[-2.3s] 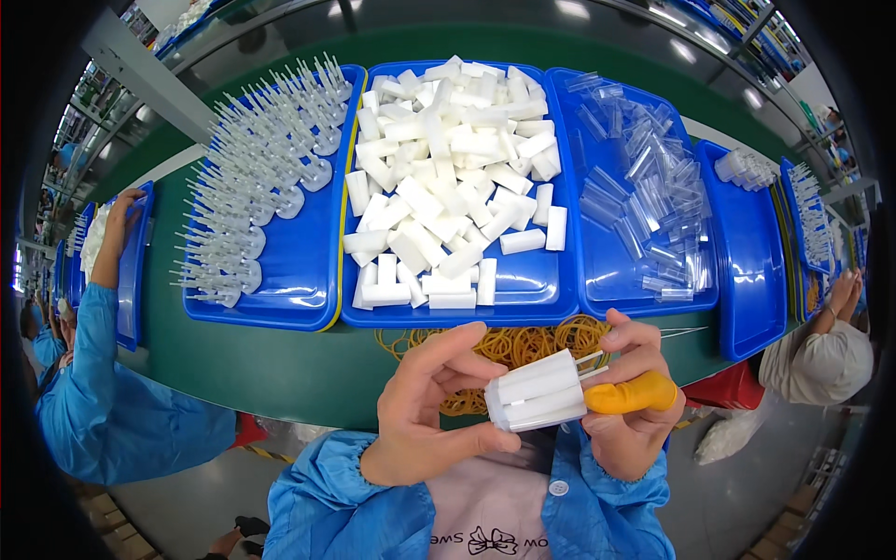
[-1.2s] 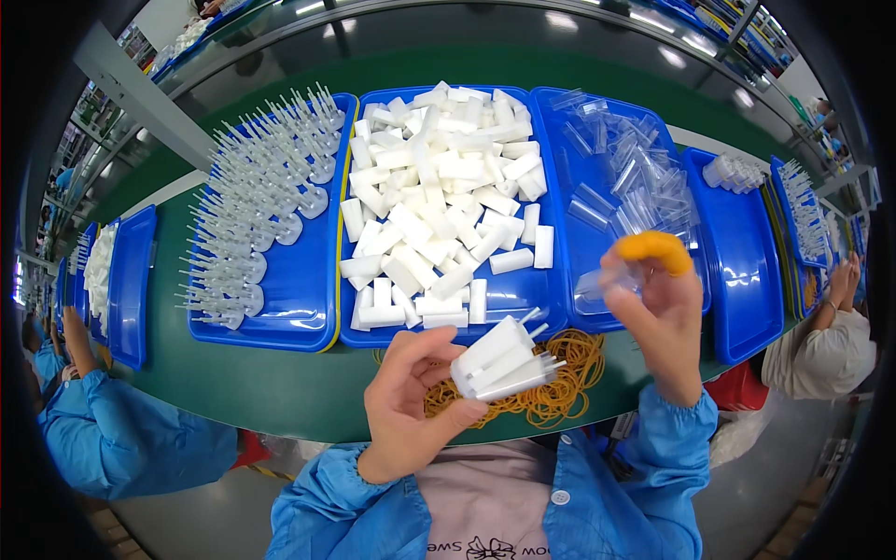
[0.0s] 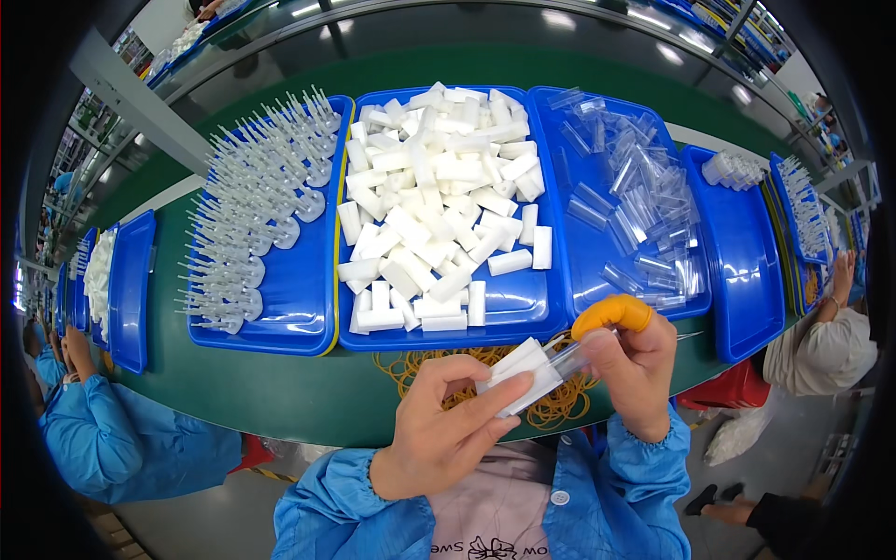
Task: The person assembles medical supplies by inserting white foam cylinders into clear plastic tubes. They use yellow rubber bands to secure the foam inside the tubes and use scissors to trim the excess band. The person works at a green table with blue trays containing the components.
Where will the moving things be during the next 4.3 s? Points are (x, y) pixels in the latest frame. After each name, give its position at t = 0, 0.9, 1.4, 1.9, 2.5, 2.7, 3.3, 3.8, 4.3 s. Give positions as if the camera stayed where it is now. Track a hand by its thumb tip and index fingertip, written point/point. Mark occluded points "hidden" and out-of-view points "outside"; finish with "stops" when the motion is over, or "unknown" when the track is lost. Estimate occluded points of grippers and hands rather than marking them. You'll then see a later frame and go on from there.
pronged holder filled with white foam pieces: (518, 378) (502, 369) (503, 393) (444, 357) (465, 360) (470, 361) (501, 363) (511, 371) (522, 369)
clear plastic sleeve: hidden hidden hidden hidden hidden hidden (637, 313) (584, 326) (572, 346)
left hand: (505, 417)/(520, 379) (486, 412)/(474, 362) (461, 426)/(446, 375) (412, 389)/(403, 334) (431, 394)/(425, 343) (435, 395)/(428, 341) (483, 406)/(460, 346) (493, 416)/(477, 364) (502, 414)/(509, 368)
right hand: (582, 333)/(579, 330) (591, 352)/(589, 319) (542, 418)/(557, 396) (684, 295)/(707, 255) (617, 279)/(621, 250) (603, 275)/(606, 256) (612, 317)/(627, 286) (585, 337)/(603, 280) (575, 356)/(601, 306)

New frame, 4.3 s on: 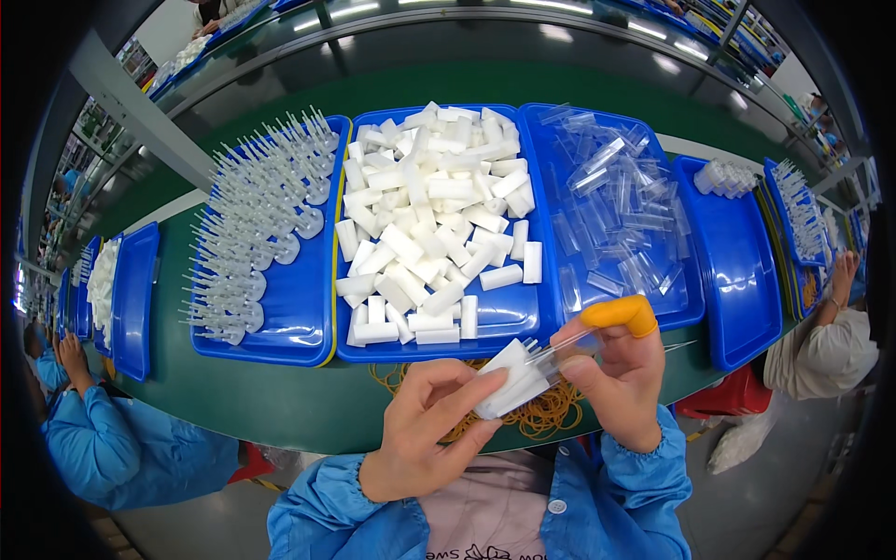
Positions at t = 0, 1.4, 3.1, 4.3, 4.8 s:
pronged holder filled with white foam pieces: (510, 379) (520, 397) (500, 368) (526, 395) (523, 430)
clear plastic sleeve: (557, 357) (533, 385) hidden hidden hidden
clear plastic sleeve: hidden hidden hidden (568, 373) (539, 433)
left hand: (491, 424)/(496, 379) (490, 431)/(484, 376) (479, 414)/(461, 364) (506, 438)/(517, 394) (524, 460)/(526, 356)
right hand: (560, 366)/(585, 317) (560, 409)/(576, 379) (601, 299)/(602, 277) (580, 392)/(589, 339) (565, 427)/(564, 385)

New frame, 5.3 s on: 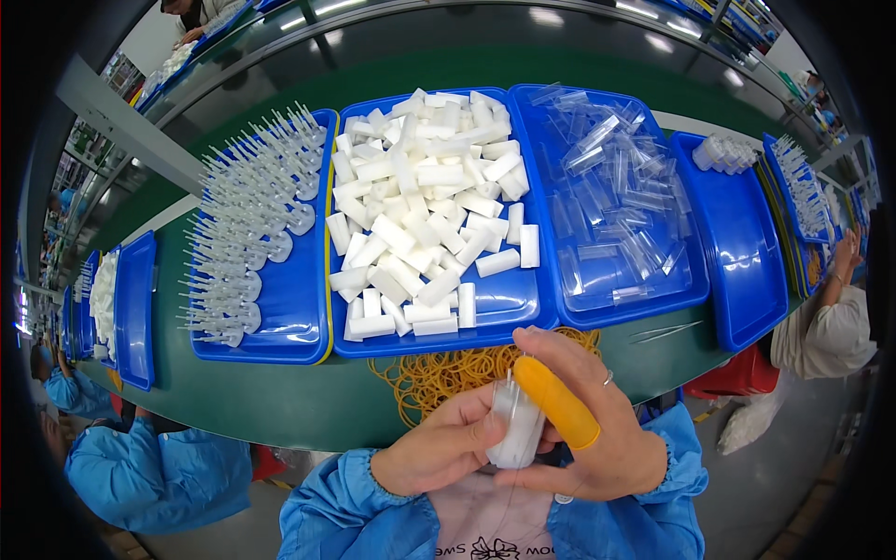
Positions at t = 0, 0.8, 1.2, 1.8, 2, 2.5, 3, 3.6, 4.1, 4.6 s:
pronged holder filled with white foam pieces: (515, 423) (417, 400) (477, 426) (473, 434) (473, 436) (465, 431) (461, 417) (500, 427) (480, 451) (374, 442)
yellow rubber band: hidden hidden (593, 324) (574, 291) (575, 278) (559, 275) (536, 309) (509, 369) (482, 422) hidden
tangled clump of yellow rubber bands: hidden hidden (575, 345) (558, 310) (539, 304) (519, 291) stops
left hand: (496, 415)/(541, 394) (428, 411)/(449, 374) (523, 456)/(514, 367) (521, 464)/(514, 381) (524, 464)/(517, 382) (520, 458)/(514, 381) (518, 448)/(475, 334) (518, 457)/(519, 406) (527, 496)/(536, 410) (421, 496)/(419, 434)
right hand: (507, 475)/(511, 377) (573, 331)/(580, 319) (603, 320)/(617, 305) (589, 296)/(598, 279) (595, 279)/(605, 263) (578, 275)/(587, 259) (551, 309)/(560, 289) (482, 515)/(443, 497) (494, 413)/(496, 390) (538, 482)/(526, 463)

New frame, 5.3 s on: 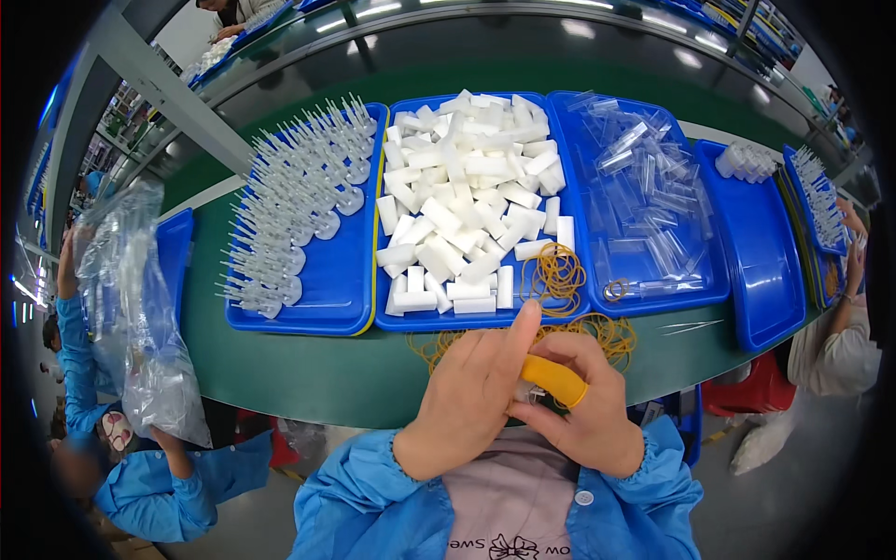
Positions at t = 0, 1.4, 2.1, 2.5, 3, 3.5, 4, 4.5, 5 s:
pronged holder filled with white foam pieces: (526, 392) (513, 383) (524, 377) (529, 373) (526, 382) (525, 386) (523, 389) (525, 386) (517, 380)
yellow rubber band: hidden (494, 391) (512, 391) (515, 387) (512, 394) (505, 399) (502, 403) (523, 408) (520, 403)
metal tweezers: (690, 326) (664, 361) (613, 334) (618, 363) (625, 311) (630, 308) (632, 307) (608, 294) (690, 300)
left hand: (513, 383)/(529, 306) (534, 412)/(528, 346) (537, 405)/(533, 338) (534, 397)/(533, 338) (544, 413)/(549, 347) (538, 413)/(551, 356) (535, 418)/(554, 363) (532, 409)/(559, 356) (510, 391)/(546, 346)
right hand: (517, 409)/(526, 352) (687, 354)/(670, 335) (604, 342)/(586, 336) (574, 365)/(565, 358) (620, 321)/(600, 313) (614, 330)/(590, 314) (622, 324)/(594, 315) (605, 309)/(580, 307) (677, 308)/(661, 297)

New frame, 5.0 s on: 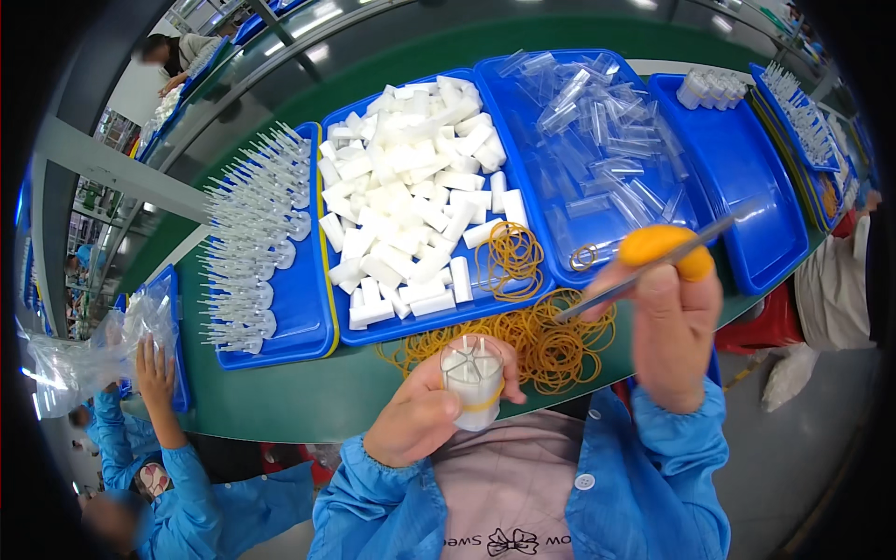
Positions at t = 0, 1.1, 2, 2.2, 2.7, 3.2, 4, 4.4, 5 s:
pronged holder filled with white foam pieces: (472, 381) (508, 398) (531, 398) (535, 399) (537, 394) (540, 387) (543, 385) (709, 217) (690, 95)
yellow rubber band: (479, 405) (507, 393) (528, 401) (532, 399) (533, 398) (536, 384) (536, 394) (719, 215) hidden
metal tweezers: (655, 263) (670, 292) stops
left hand: (457, 397)/(505, 337) (471, 377)/(533, 362) (511, 402)/(540, 349) (513, 406)/(544, 353) (516, 397)/(551, 348) (519, 389)/(548, 345) (526, 400)/(555, 350) (459, 412)/(454, 358) (354, 389)/(355, 375)
right hand: (638, 277)/(618, 267) (522, 437)/(524, 349) (528, 439)/(532, 363) (530, 442)/(537, 361) (526, 435)/(536, 355) (523, 429)/(540, 350) (538, 449)/(555, 334) (723, 227)/(733, 179) (687, 87)/(698, 69)

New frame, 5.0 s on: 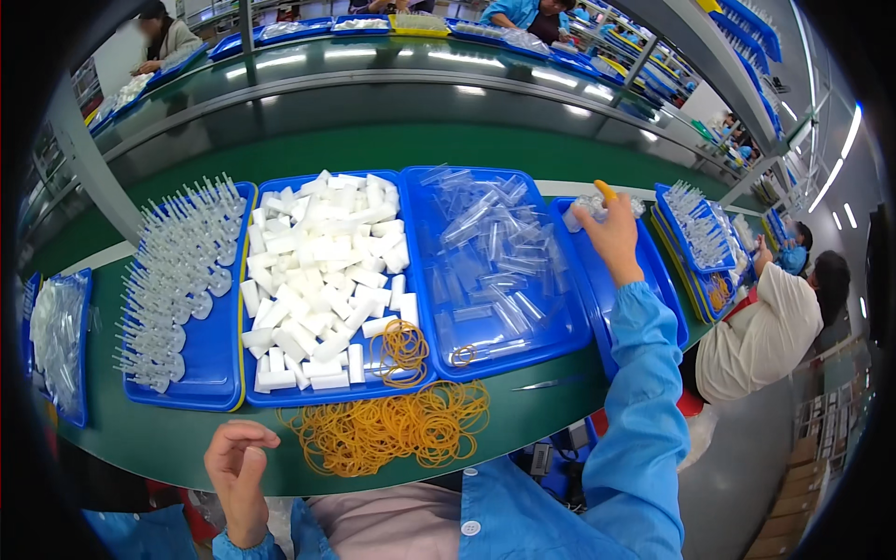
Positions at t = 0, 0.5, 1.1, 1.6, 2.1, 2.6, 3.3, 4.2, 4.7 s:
translucent pronged plastic holder: (193, 298) (193, 298) (193, 298) (189, 330) (321, 446) (364, 455) (339, 432) (345, 428) (328, 425)
white foam piece: (409, 309) (409, 309) (409, 309) (409, 327) (435, 381) (404, 403) (343, 420) (354, 422) (335, 415)
white foam piece: hidden (359, 313) (359, 313) (359, 313) (359, 313) (359, 313) (362, 314) (365, 424) (349, 420)
left hand: (259, 446)/(259, 434) (207, 360)/(200, 347) (210, 309)/(201, 286) (184, 344)/(174, 321) (315, 475)/(304, 456) (360, 487)/(357, 463) (342, 461)/(326, 434) (343, 457)/(339, 435) (327, 448)/(320, 429)
right hand: (580, 209)/(595, 192) (471, 347)/(475, 339) (424, 311)/(421, 292) (408, 335)/(412, 316) (450, 358)/(432, 352) (417, 383)/(407, 372) (377, 316)/(369, 297) (360, 400)/(358, 388) (346, 357)/(336, 335)

